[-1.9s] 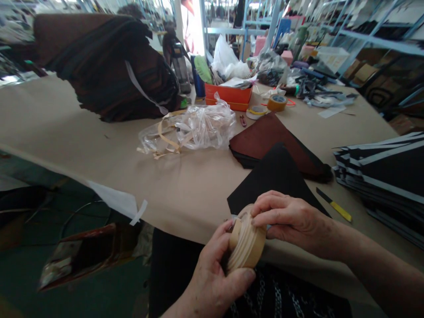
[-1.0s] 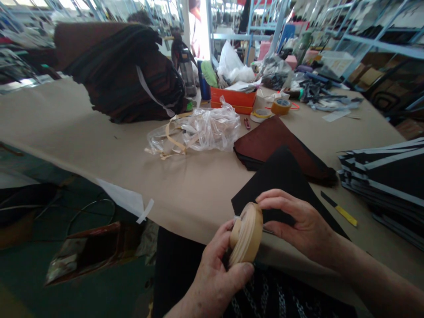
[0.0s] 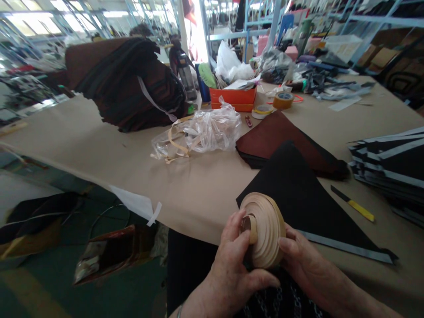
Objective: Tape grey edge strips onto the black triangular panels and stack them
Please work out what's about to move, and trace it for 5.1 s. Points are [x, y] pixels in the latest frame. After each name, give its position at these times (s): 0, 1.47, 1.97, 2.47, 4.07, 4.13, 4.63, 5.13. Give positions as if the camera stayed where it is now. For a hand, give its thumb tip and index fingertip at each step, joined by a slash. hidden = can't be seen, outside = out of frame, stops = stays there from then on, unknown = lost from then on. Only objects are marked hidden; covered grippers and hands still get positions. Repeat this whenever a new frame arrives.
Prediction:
tan roll of edge tape: [262, 231] [240, 220] [237, 214] [239, 214] [238, 210] [239, 210] [234, 214] [246, 213]
yellow-handled knife: [352, 203] hidden hidden [317, 189] [252, 218] [253, 218] [313, 195] [332, 201]
left hand: [282, 293]/[263, 232] [253, 230]/[254, 217] [251, 219]/[254, 211] [252, 221]/[254, 211] [247, 215]/[249, 217] [248, 215]/[250, 216] [246, 218]/[250, 212] [261, 230]/[261, 216]

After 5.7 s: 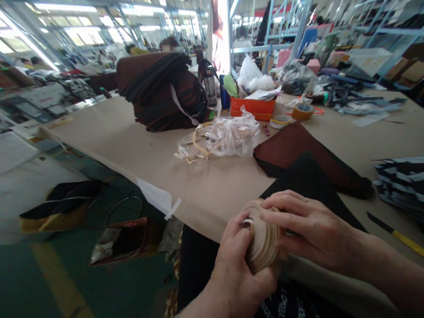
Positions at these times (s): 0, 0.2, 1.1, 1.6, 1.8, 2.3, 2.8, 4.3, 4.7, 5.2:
tan roll of edge tape: [260, 236] [261, 233] [260, 235] [252, 226] [251, 228] [258, 231] [229, 221] [168, 207] [125, 150] [143, 136]
left hand: [274, 265]/[270, 250] [270, 265]/[266, 240] [264, 264]/[259, 236] [247, 246]/[249, 219] [260, 246]/[256, 219] [225, 235]/[241, 228] [199, 221]/[222, 220] [150, 212]/[168, 205] [111, 149]/[123, 146] [132, 134]/[145, 131]
right hand: [280, 237]/[266, 221] [288, 249]/[285, 210] [293, 236]/[282, 227] [270, 222]/[255, 210] [253, 232]/[239, 232] [255, 171]/[252, 177] [259, 188]/[256, 188] [219, 192]/[218, 189] [159, 153]/[157, 155] [163, 139]/[161, 140]

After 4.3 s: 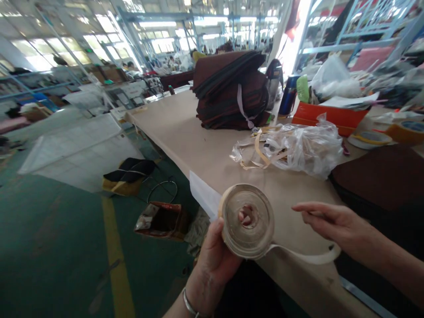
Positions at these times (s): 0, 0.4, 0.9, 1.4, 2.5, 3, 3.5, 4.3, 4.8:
tan roll of edge tape: [246, 221] [197, 143] [204, 131] [204, 135] [205, 136] [206, 137] [202, 136] [208, 140] [210, 141]
left hand: [222, 218]/[238, 214] [185, 140]/[195, 138] [194, 127]/[205, 126] [194, 130]/[207, 131] [199, 137]/[198, 133] [205, 144]/[205, 140] [201, 148]/[202, 148] [241, 208]/[242, 214] [252, 212]/[252, 213]
right hand: [300, 218]/[291, 211] [222, 151]/[219, 152] [221, 136]/[220, 137] [220, 143]/[219, 144] [220, 144]/[218, 144] [219, 142]/[218, 145] [219, 149]/[217, 151] [214, 177]/[209, 163] [244, 209]/[233, 205]

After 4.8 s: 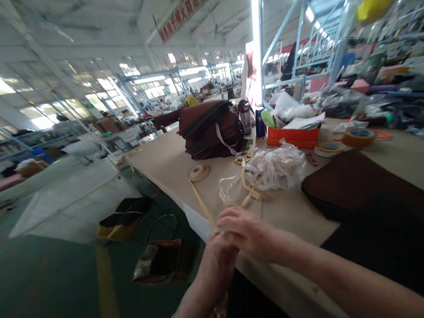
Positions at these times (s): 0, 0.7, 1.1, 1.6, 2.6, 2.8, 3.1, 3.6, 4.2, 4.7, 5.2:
tan roll of edge tape: [199, 172] [210, 171] [205, 171] stops
left hand: [239, 234]/[240, 236] outside outside outside outside outside outside outside outside outside outside
right hand: [225, 234]/[217, 232] outside outside outside outside outside outside outside outside outside outside

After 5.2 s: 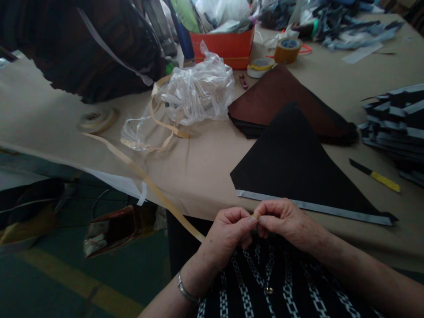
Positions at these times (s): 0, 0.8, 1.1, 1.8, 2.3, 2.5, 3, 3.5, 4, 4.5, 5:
left hand: [257, 219]/[251, 232] [255, 217]/[249, 231] [254, 217]/[249, 231] [247, 218]/[243, 212] [245, 220]/[250, 219] [245, 220]/[250, 223] [243, 222]/[250, 226] [242, 223]/[252, 221] [242, 223]/[250, 221] [243, 223]/[252, 222] [243, 221]/[250, 227]
right hand: [258, 223]/[256, 229] [253, 222]/[255, 231] [254, 222]/[254, 229] [250, 217]/[253, 223] [251, 217]/[250, 224] [251, 217]/[248, 223] [252, 220]/[249, 227] [249, 218]/[247, 223] [249, 216]/[247, 222] [252, 217]/[250, 223] [252, 219]/[250, 224]

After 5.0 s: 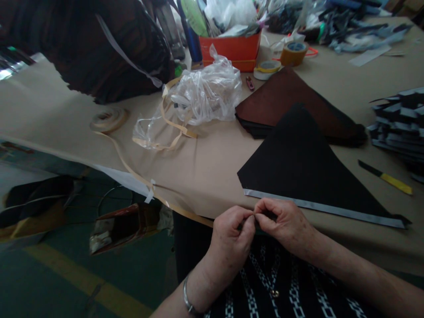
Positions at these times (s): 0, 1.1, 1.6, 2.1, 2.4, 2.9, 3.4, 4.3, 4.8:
black triangular panel with grey edge strip: [305, 165] [305, 165] [305, 165] [305, 165] [305, 165] [305, 165] [305, 165] [297, 166] [294, 188]
left hand: [251, 219]/[258, 225] [248, 220]/[251, 228] [247, 223]/[251, 232] [246, 221]/[248, 230] [252, 223]/[255, 232] [252, 218]/[252, 212] [265, 233]/[276, 213] [244, 220]/[244, 235] [257, 187]/[258, 190]
right hand: [260, 217]/[259, 223] [257, 218]/[256, 223] [255, 220]/[256, 224] [259, 217]/[259, 222] [268, 213]/[261, 214] [267, 215]/[267, 222] [273, 221]/[270, 228] [308, 177]/[295, 164] [319, 225]/[313, 209]

